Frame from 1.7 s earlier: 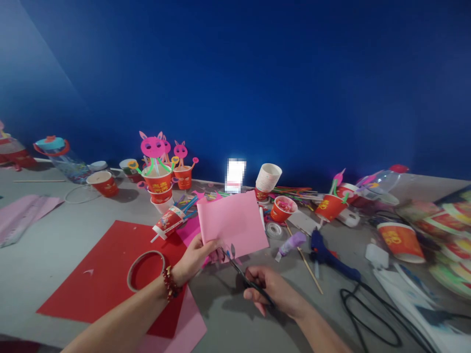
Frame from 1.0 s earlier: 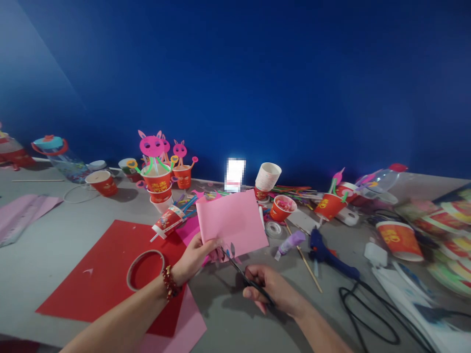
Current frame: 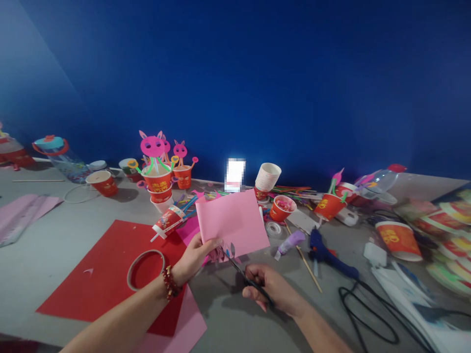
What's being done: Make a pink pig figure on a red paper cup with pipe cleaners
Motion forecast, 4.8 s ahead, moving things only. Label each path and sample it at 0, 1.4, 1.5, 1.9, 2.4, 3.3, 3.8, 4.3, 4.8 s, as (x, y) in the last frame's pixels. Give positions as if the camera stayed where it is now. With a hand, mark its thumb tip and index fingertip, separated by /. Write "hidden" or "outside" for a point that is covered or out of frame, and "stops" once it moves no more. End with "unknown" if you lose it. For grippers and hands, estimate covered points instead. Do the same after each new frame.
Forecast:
light pink paper sheet: (233, 224) (225, 218) (225, 218) (224, 217) stops
left hand: (221, 240)/(221, 242) (223, 239)/(220, 245) (223, 239)/(220, 246) (222, 238)/(224, 246) (224, 239)/(224, 245) (223, 240)/(223, 242) (221, 239)/(223, 241) (223, 240)/(224, 240) (223, 242)/(225, 253)
right hand: (242, 293)/(254, 287) (243, 284)/(254, 282) stops

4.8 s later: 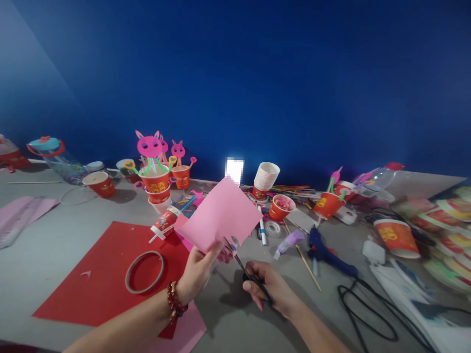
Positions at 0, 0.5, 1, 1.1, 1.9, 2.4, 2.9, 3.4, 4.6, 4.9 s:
light pink paper sheet: (220, 217) (219, 217) (219, 216) (219, 216) (218, 216) (219, 215) (213, 211) (221, 219) (240, 231) (235, 223)
black-handled scissors: (246, 273) (246, 273) (245, 273) (245, 273) (245, 273) (246, 274) (253, 278) (279, 295) (314, 308) (314, 308)
small pink paper cutout: hidden hidden hidden hidden hidden hidden hidden (237, 260) (246, 264) (254, 270)
left hand: (222, 242)/(224, 253) (221, 241)/(224, 251) (223, 245)/(226, 255) (223, 245)/(227, 257) (224, 244)/(229, 256) (223, 243)/(226, 252) (218, 236)/(219, 246) (224, 245)/(225, 255) (236, 257)/(230, 264) (234, 247)/(230, 255)
right hand: (243, 283)/(252, 282) (242, 283)/(253, 281) (242, 283)/(252, 285) (242, 283)/(251, 284) (240, 280)/(251, 283) (239, 284)/(252, 282) (248, 296)/(263, 289) (286, 313)/(291, 301) (247, 265)/(251, 277) (264, 283)/(269, 295)

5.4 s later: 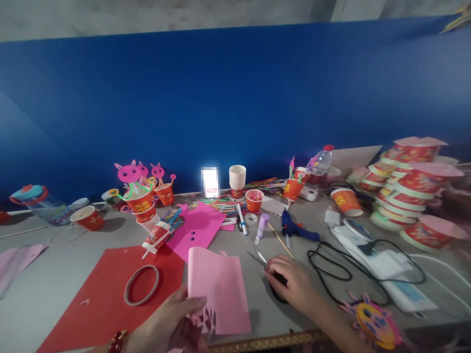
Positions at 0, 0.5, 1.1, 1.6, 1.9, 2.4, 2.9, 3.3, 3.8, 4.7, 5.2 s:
light pink paper sheet: (218, 289) (219, 294) (230, 294) (222, 296) stops
black-handled scissors: (268, 269) (268, 269) (268, 269) (268, 269) (268, 269) (268, 269) (268, 269) (267, 260) (269, 263) (217, 245) (219, 246)
small pink paper cutout: (223, 253) (223, 253) (223, 253) (226, 250) (229, 250) (227, 251) (227, 252) (221, 248) (220, 248) (213, 240) (213, 240)
left hand: (208, 295)/(204, 311) (188, 302)/(176, 328) (226, 310)/(232, 298) (223, 252)/(229, 244) (227, 255)/(232, 251) (228, 250)/(225, 257) (229, 254)/(225, 260) (220, 244)/(219, 251) (218, 244)/(217, 250) (212, 237)/(211, 243) (212, 237)/(211, 242)
right hand: (264, 271)/(269, 282) (266, 270)/(271, 280) (258, 261)/(264, 270) (229, 244)/(235, 255) (228, 246)/(235, 257) (231, 246)/(237, 259) (231, 247)/(235, 255) (279, 266)/(282, 267) (280, 273)/(283, 273) (225, 257)/(233, 263) unknown

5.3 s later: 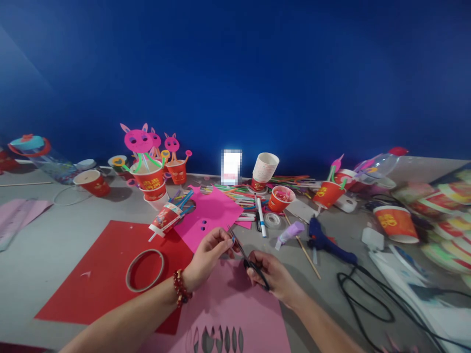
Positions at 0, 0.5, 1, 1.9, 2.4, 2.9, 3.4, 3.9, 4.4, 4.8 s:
black-handled scissors: (247, 261) (247, 261) (254, 257) (252, 259) (248, 264) (249, 264) (262, 248) (258, 251) stops
small pink paper cutout: (233, 241) (233, 240) (246, 254) (241, 257) (236, 250) (236, 250) hidden hidden hidden hidden
left hand: (233, 238)/(229, 244) (233, 240)/(230, 245) (246, 254)/(242, 256) (242, 252)/(237, 255) (237, 248)/(233, 250) (237, 249)/(233, 251) (231, 249)/(234, 244) (235, 250)/(239, 246) (237, 251)/(238, 254) (239, 251)/(242, 255)
right hand: (245, 268)/(253, 273) (245, 268)/(255, 273) (240, 270)/(249, 260) (248, 267)/(257, 266) (246, 275)/(257, 272) (245, 274)/(257, 272) (256, 255)/(264, 259) (250, 258)/(262, 260) (247, 258)/(258, 262) (246, 262)/(259, 258)

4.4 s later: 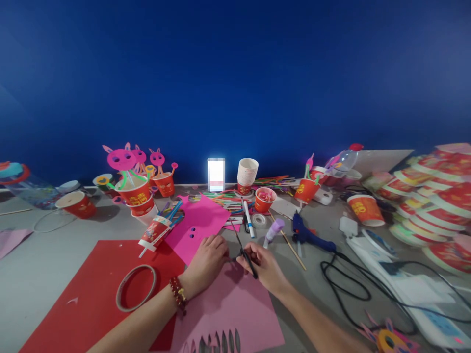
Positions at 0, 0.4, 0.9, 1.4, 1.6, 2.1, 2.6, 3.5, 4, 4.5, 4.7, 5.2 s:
black-handled scissors: (244, 253) (244, 251) (245, 251) (252, 250) (256, 250) (255, 250) (251, 251) (238, 264) (239, 265) (247, 252) (251, 255) (244, 258)
small pink paper cutout: hidden hidden hidden hidden (237, 261) (233, 262) (234, 263) (225, 249) (225, 248) (228, 254) (236, 264) (235, 261)
left hand: (227, 255)/(228, 258) (228, 254)/(231, 258) (231, 265)/(240, 266) (231, 268)/(239, 270) (227, 260)/(233, 259) (232, 260)/(231, 265) (232, 261)/(232, 266) (223, 246)/(222, 252) (222, 246)/(222, 251) (227, 253)/(225, 258) (233, 266)/(233, 271) (234, 261)/(232, 266)
right hand: (235, 259)/(247, 262) (235, 263)/(247, 258) (238, 266)/(247, 257) (239, 265)/(246, 255) (240, 263)/(249, 254) (243, 262)/(247, 253) (236, 265)/(244, 257) (236, 276)/(244, 272) (235, 276)/(244, 272) (235, 266)/(246, 263) (235, 268)/(242, 258) (232, 274)/(242, 265)

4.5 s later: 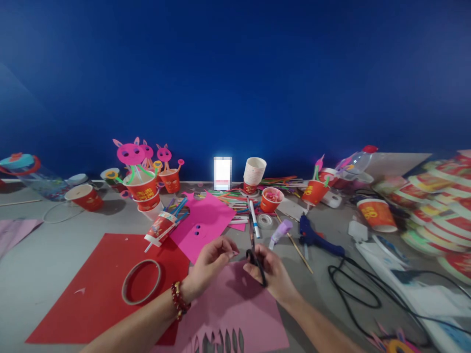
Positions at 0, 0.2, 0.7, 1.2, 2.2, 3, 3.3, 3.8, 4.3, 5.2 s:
black-handled scissors: (253, 252) (257, 255) (250, 258) (244, 266) (244, 268) (251, 254) (256, 252) (254, 253) (264, 267) (262, 263)
small pink paper cutout: (235, 253) (242, 264) (241, 260) (230, 256) (229, 254) (219, 245) (220, 253) hidden hidden (231, 244)
left hand: (233, 252)/(231, 257) (239, 265)/(239, 271) (240, 261)/(238, 265) (232, 253)/(227, 255) (231, 251)/(226, 253) (221, 238)/(217, 241) (220, 245)/(221, 247) (219, 248)/(222, 251) (214, 252)/(221, 256) (222, 234)/(225, 231)
right hand: (241, 265)/(251, 263) (241, 267)/(248, 258) (238, 273)/(248, 265) (243, 280)/(253, 273) (237, 284)/(251, 275) (245, 262)/(258, 263) (248, 256)/(261, 261) (256, 260)/(260, 254) (272, 276)/(273, 271) (269, 272)/(270, 273)

